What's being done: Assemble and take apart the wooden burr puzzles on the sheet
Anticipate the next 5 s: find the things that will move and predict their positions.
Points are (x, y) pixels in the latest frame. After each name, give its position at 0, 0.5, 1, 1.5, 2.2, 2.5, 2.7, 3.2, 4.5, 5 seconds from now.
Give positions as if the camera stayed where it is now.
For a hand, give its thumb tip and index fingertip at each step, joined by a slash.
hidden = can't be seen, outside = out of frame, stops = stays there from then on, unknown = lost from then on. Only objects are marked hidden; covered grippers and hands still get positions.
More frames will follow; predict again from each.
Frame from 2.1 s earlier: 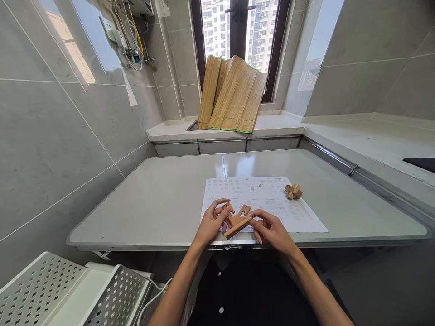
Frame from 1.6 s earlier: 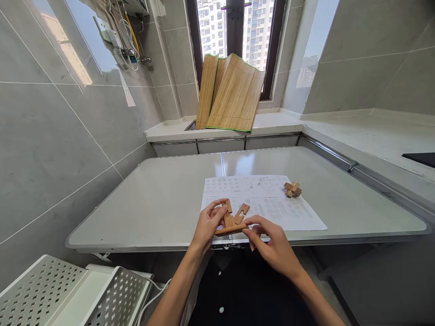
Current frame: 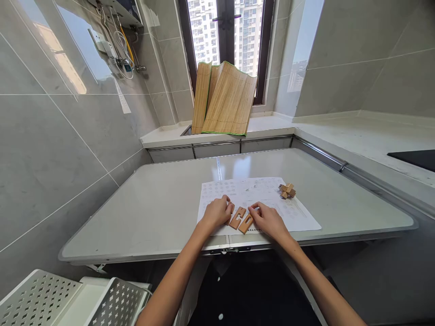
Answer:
flat notched wooden puzzle piece: (230, 211) (233, 210) hidden hidden (199, 195) stops
flat slotted wooden puzzle piece: (246, 223) (245, 222) hidden hidden (211, 195) stops
chunky wooden burr puzzle: (287, 191) (287, 191) (287, 191) (287, 191) (286, 190) (286, 191) (286, 190) (285, 190) (228, 221) (230, 225)
left hand: (232, 204)/(230, 204) (236, 206)/(233, 203) (240, 212)/(242, 201) (215, 191)/(215, 185) (232, 222)/(233, 224) (230, 221)/(230, 224) (230, 221)/(230, 224) (230, 221)/(231, 225) (237, 232)/(230, 216) (240, 237)/(232, 222)
right hand: (251, 208)/(251, 213) (250, 207)/(252, 211) (254, 204)/(254, 210) (254, 205)/(254, 211) (281, 192)/(281, 198) (288, 190)/(296, 193) (288, 191)/(297, 193) (288, 190)/(294, 195) (236, 225)/(234, 222) (239, 227)/(234, 224)

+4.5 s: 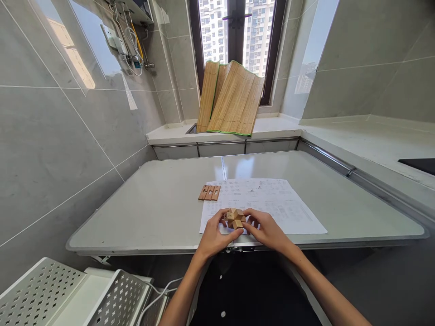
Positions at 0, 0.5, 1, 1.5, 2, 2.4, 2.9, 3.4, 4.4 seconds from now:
left hand: (242, 230)/(235, 214) (245, 236)/(237, 221) (244, 235)/(237, 221) (244, 236)/(237, 222) (244, 235)/(236, 222) (238, 226)/(230, 213) (240, 223)/(233, 215) (233, 220)/(233, 221) (228, 221)/(224, 226)
right hand: (242, 223)/(239, 221) (245, 226)/(239, 223) (244, 225)/(241, 220) (245, 226)/(240, 220) (245, 223)/(241, 219) (246, 220)/(241, 215) (248, 216)/(245, 211) (246, 220)/(241, 216) (246, 215)/(248, 216)

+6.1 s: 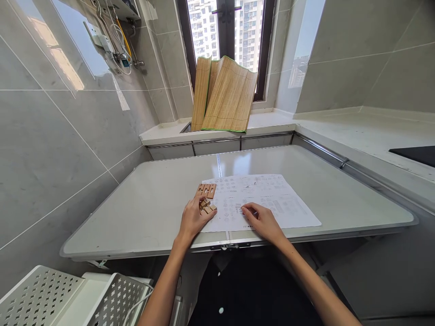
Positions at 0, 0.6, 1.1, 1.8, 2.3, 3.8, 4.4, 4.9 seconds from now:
left hand: (214, 211)/(206, 198) (196, 211)/(190, 217) (194, 214)/(186, 221) (194, 214)/(187, 221) (195, 214)/(187, 221) (195, 214)/(187, 222) (194, 215)/(187, 222) (209, 196)/(200, 193)

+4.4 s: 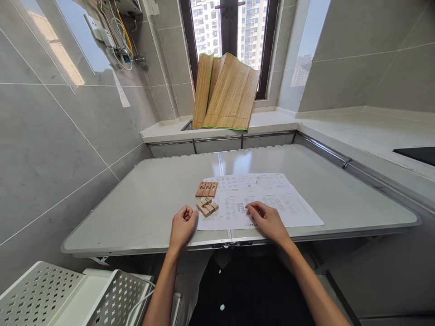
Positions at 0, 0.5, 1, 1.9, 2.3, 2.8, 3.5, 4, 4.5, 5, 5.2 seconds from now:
flat notched wooden puzzle piece: (200, 189) (200, 189) (206, 184) (239, 198) (243, 202) (245, 199) (240, 209) (239, 210) (238, 210) stops
flat notched wooden puzzle piece: (207, 189) (207, 189) (211, 185) (246, 201) (253, 205) (247, 217) stops
flat slotted wooden puzzle piece: (213, 189) (213, 189) (216, 187) (248, 205) (257, 208) (261, 210) (255, 206) (253, 210) (251, 214) stops
left hand: (196, 212)/(189, 219) (211, 193)/(202, 190) (216, 193)/(207, 191) (245, 212)/(239, 199) (240, 206)/(237, 201) (239, 202)/(237, 206) (232, 206)/(233, 214) (231, 205)/(232, 214) (230, 206)/(229, 215) stops
right hand: (249, 207)/(247, 212) (249, 206)/(246, 211) (249, 204)/(246, 210) (255, 200)/(251, 202) (253, 211)/(258, 197) (252, 216)/(259, 199) (251, 221)/(255, 197) (251, 228)/(254, 201) (250, 233)/(253, 201) (250, 228)/(251, 195) (250, 232)/(250, 197)

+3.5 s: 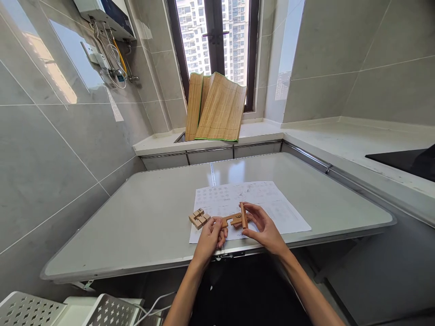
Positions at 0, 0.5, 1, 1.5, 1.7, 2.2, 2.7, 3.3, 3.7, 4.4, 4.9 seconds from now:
flat notched wooden puzzle piece: (230, 220) (229, 222) (228, 221) (227, 223) (227, 224) (227, 225) (227, 225) (227, 225) (229, 227) stops
flat slotted wooden puzzle piece: (244, 216) (242, 220) (240, 225) (241, 222) (241, 224) (241, 225) (242, 225) (241, 226) (235, 229) (228, 231) (227, 231)
right hand: (242, 232)/(245, 207) (242, 239)/(244, 211) (241, 244)/(243, 212) (241, 240)/(241, 206) (241, 244)/(240, 208) (241, 244)/(241, 207) (242, 245)/(240, 209) (241, 245)/(239, 209) (237, 246)/(234, 211) (229, 247)/(226, 214) (229, 248)/(226, 214)

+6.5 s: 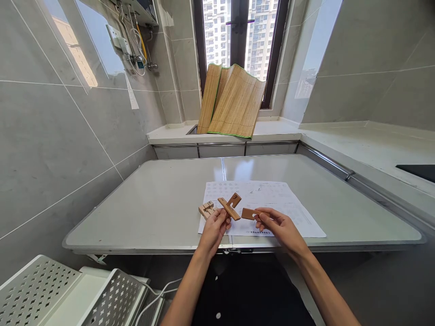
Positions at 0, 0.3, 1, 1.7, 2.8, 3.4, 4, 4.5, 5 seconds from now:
flat notched wooden puzzle piece: (230, 205) (230, 203) (228, 203) (237, 208) (266, 194) (284, 187) stops
flat notched wooden puzzle piece: (253, 215) (241, 217) (235, 214) (237, 215) (263, 194) (283, 188) (285, 186) stops
flat slotted wooden puzzle piece: (229, 209) (226, 207) (225, 206) (233, 212) (265, 194) (285, 189) stops
left hand: (228, 210)/(230, 212) (227, 208)/(229, 214) (225, 208)/(227, 216) (232, 213)/(231, 226) (242, 220)/(239, 225) (243, 222)/(239, 227) (243, 222)/(240, 228) (245, 223)/(240, 228) (221, 212)/(213, 199)
right hand: (260, 215)/(254, 212) (248, 221)/(245, 218) (240, 220)/(239, 217) (243, 219)/(241, 215) (273, 197)/(274, 196) (289, 186)/(292, 188) (291, 189)/(298, 187) (275, 206)/(277, 206) (274, 208)/(273, 209)

